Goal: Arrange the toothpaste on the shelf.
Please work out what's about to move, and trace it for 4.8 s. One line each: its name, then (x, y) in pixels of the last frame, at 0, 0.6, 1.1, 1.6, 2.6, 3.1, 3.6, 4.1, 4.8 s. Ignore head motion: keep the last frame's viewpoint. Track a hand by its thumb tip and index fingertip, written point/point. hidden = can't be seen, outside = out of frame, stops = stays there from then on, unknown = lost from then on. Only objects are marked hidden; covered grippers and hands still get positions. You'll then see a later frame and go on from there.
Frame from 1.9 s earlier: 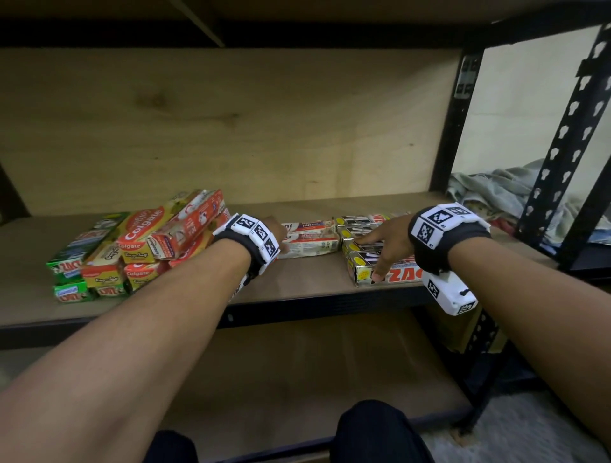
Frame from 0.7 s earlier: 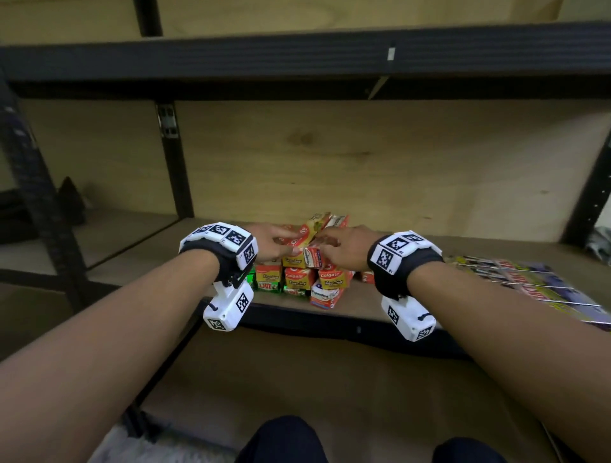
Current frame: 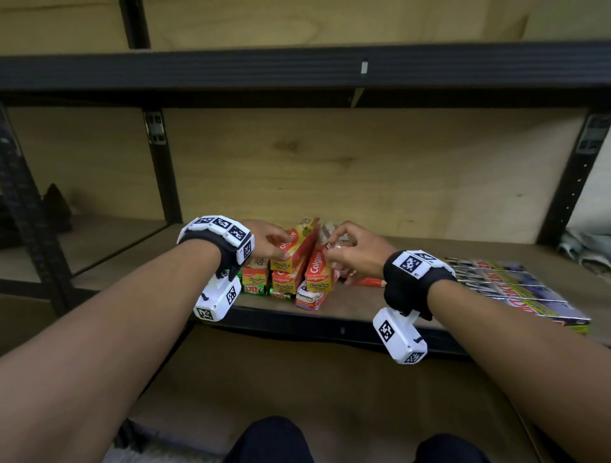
red and white Pepsodent box: (321, 254) (389, 251) (397, 274) (399, 290) (398, 292) (400, 293) (364, 289) stops
red and yellow Colgate box: (319, 279) (319, 279) (319, 279) (319, 279) (319, 279) (319, 279) (319, 279) (319, 265) (327, 251)
left hand: (293, 255)/(293, 238) (347, 263)/(353, 234) (367, 277)/(365, 261) (365, 284)/(375, 271) (374, 275)/(380, 271) (374, 281)/(372, 267) (318, 264)/(313, 250) (289, 271)/(294, 241) (261, 276)/(253, 250)
right hand: (325, 255)/(330, 245) (440, 248)/(414, 237) (431, 278)/(431, 262) (418, 283)/(425, 279) (394, 271)/(380, 259) (392, 272)/(376, 263) (388, 275)/(370, 271) (304, 265)/(324, 269) (326, 243)/(324, 246)

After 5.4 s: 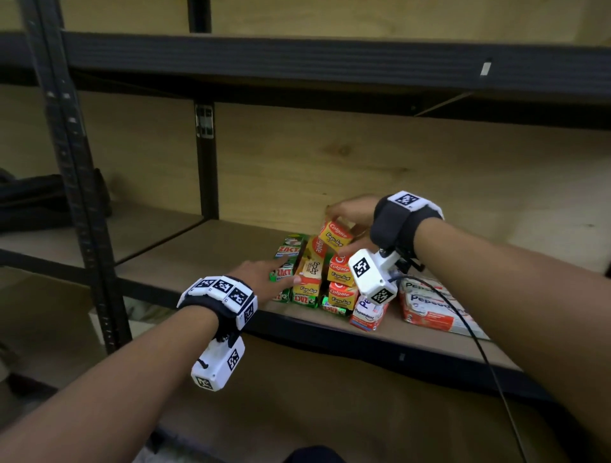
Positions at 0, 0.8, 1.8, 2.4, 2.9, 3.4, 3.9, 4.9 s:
white and blue Pepsodent box: (369, 311) (369, 311) (378, 306) (415, 310) (444, 306) (435, 279) (448, 285) (479, 342)
red and yellow Colgate box: (335, 236) (314, 256) (322, 248) stops
left hand: (302, 276)/(288, 254) (291, 252)/(283, 253) (341, 274)/(329, 252) (373, 314)/(381, 296) (446, 303)/(445, 286) (437, 273)/(426, 262) (427, 278)/(394, 243) (440, 327)/(410, 300)
right hand: (329, 216)/(334, 225) (313, 247)/(316, 242) (356, 343)/(360, 300) (433, 347)/(426, 294) (498, 312)/(491, 268) (464, 332)/(477, 302) (503, 315)/(485, 300) (482, 301)/(486, 299)

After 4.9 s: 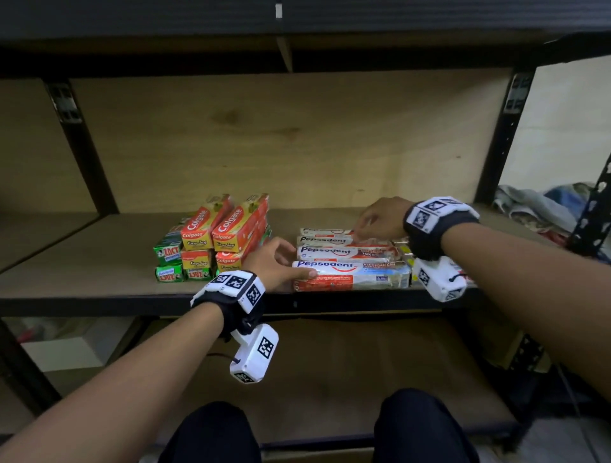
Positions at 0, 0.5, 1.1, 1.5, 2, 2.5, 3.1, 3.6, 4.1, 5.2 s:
white and blue Pepsodent box: (352, 275) (340, 272) (348, 270) (354, 270) (354, 271) (353, 271) (322, 270) stops
red and yellow Colgate box: (241, 222) (241, 222) (241, 222) (241, 222) (241, 222) (241, 222) (241, 222) (233, 231) (240, 233) (118, 275)
red and yellow Colgate box: (206, 222) (206, 222) (206, 222) (206, 222) (206, 222) (206, 222) (202, 232) (205, 233) (198, 229) (100, 260)
left hand: (316, 270)/(296, 253) (309, 267)/(303, 242) (334, 283)/(332, 252) (345, 279)/(337, 251) (336, 268)/(327, 249) (331, 267)/(323, 256) (215, 212)/(216, 212) (221, 221)/(205, 218) (204, 222)/(191, 223) (93, 257)/(93, 254)
right hand: (348, 239)/(357, 237) (329, 244)/(324, 230) (331, 242)/(326, 231) (331, 243)/(326, 233) (350, 251)/(339, 242) (360, 273)/(347, 254) (282, 227)/(280, 223) (228, 211)/(223, 208) (221, 224)/(224, 217) (91, 265)/(111, 263)

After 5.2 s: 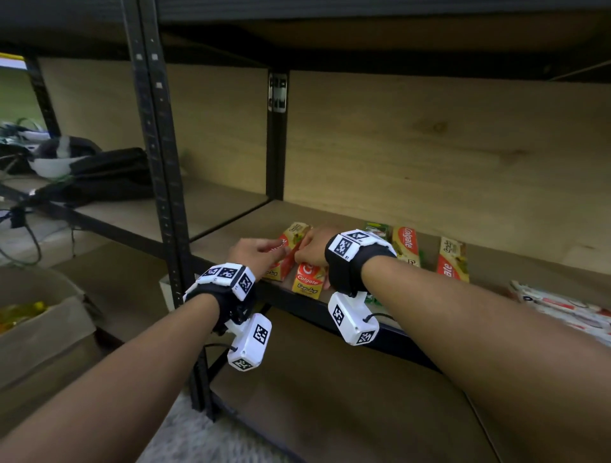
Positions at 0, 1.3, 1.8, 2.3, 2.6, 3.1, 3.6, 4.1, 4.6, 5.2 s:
red and yellow Colgate box: (287, 250) (319, 266) stops
red and yellow Colgate box: (406, 245) (402, 265) (410, 251) (425, 255) (428, 238) (307, 221) (281, 240) (290, 242) (289, 233) (289, 233)
red and yellow Colgate box: (452, 260) (450, 292) (478, 293) (534, 299) (519, 288) (385, 249) (309, 256) (313, 246) (338, 240) (338, 240)
green Zact box: (414, 303) (414, 303) (414, 303) (414, 303) (414, 303) (414, 303) (414, 303) (414, 303) (414, 303) (414, 281)
green Zact box: (451, 313) (451, 313) (451, 313) (451, 313) (451, 313) (451, 313) (451, 313) (451, 313) (451, 313) (440, 297)
left hand: (288, 247)/(284, 243) (418, 260)/(402, 249) (435, 279)/(396, 272) (434, 281)/(417, 256) (430, 251)/(416, 252) (300, 245)/(295, 244) (302, 240)/(281, 243) (323, 213)/(309, 220) (413, 270)/(403, 263) (413, 295)/(401, 277)
right hand: (289, 257)/(300, 258) (444, 269)/(441, 258) (464, 275)/(453, 277) (523, 279)/(500, 271) (505, 269)/(486, 260) (373, 232)/(363, 228) (301, 234)/(303, 230) (347, 228)/(331, 224) (468, 258)/(439, 257) (460, 295)/(425, 273)

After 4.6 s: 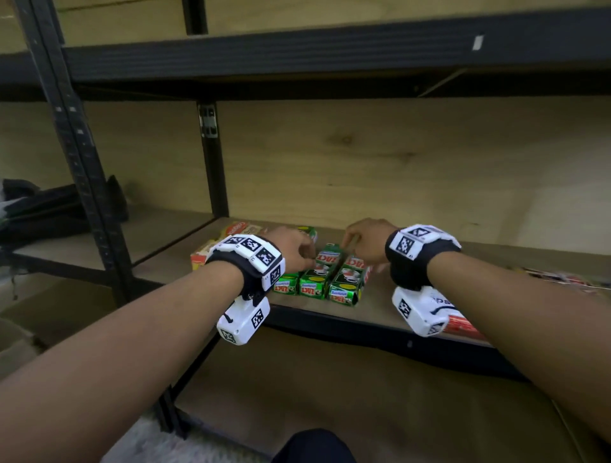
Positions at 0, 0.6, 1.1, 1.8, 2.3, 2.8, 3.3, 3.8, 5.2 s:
green Zact box: (301, 241) (301, 241) (301, 241) (301, 241) (301, 241) (301, 241) (301, 241) (301, 241) (288, 248)
green Zact box: (320, 272) (325, 268) (324, 271) (366, 282) (361, 275) (361, 274) (363, 276) (369, 277) hidden
green Zact box: (349, 281) (350, 279) (354, 252) (379, 219) (366, 238) (356, 250) (365, 257) stops
left hand: (316, 261)/(313, 257) (323, 282)/(318, 269) (332, 270)/(313, 276) (323, 280)/(343, 274) (313, 268)/(334, 265) (313, 265)/(334, 262) (326, 264)/(337, 264) (338, 266)/(343, 265) (242, 281)/(246, 241)
right hand: (358, 245)/(339, 248) (367, 276)/(341, 263) (366, 264)/(353, 241) (379, 225)/(373, 206) (350, 245)/(366, 236) (355, 250)/(349, 234) (383, 281)/(377, 257) (390, 281)/(383, 257) (272, 258)/(281, 255)

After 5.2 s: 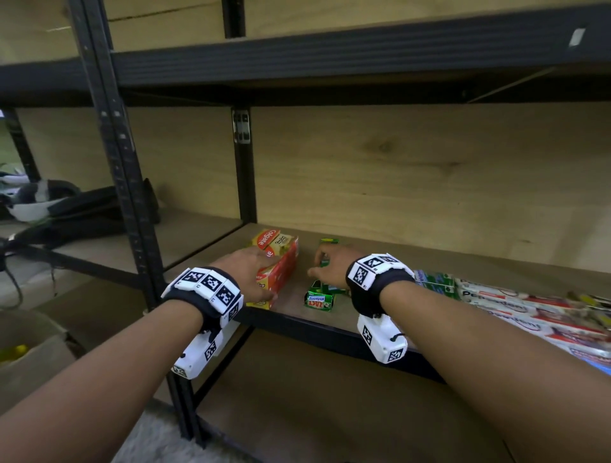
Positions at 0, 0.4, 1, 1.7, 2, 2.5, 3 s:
green Zact box: (327, 263) (350, 256) (421, 272) (427, 257) (402, 268) (392, 290) (393, 296)
green Zact box: (321, 297) (321, 297) (348, 283) (362, 304) (391, 339) (406, 339) (396, 338)
left hand: (275, 294)/(279, 251) (290, 295)/(300, 259) (336, 292)/(329, 278) (309, 310)/(317, 290) (318, 323)/(336, 310) (334, 320)/(353, 309) (331, 320)/(353, 304)
right hand: (307, 271)/(316, 268) (364, 270)/(352, 260) (460, 284)/(432, 278) (463, 280)/(440, 250) (443, 283)/(411, 258) (418, 302)/(388, 284) (423, 310)/(394, 292)

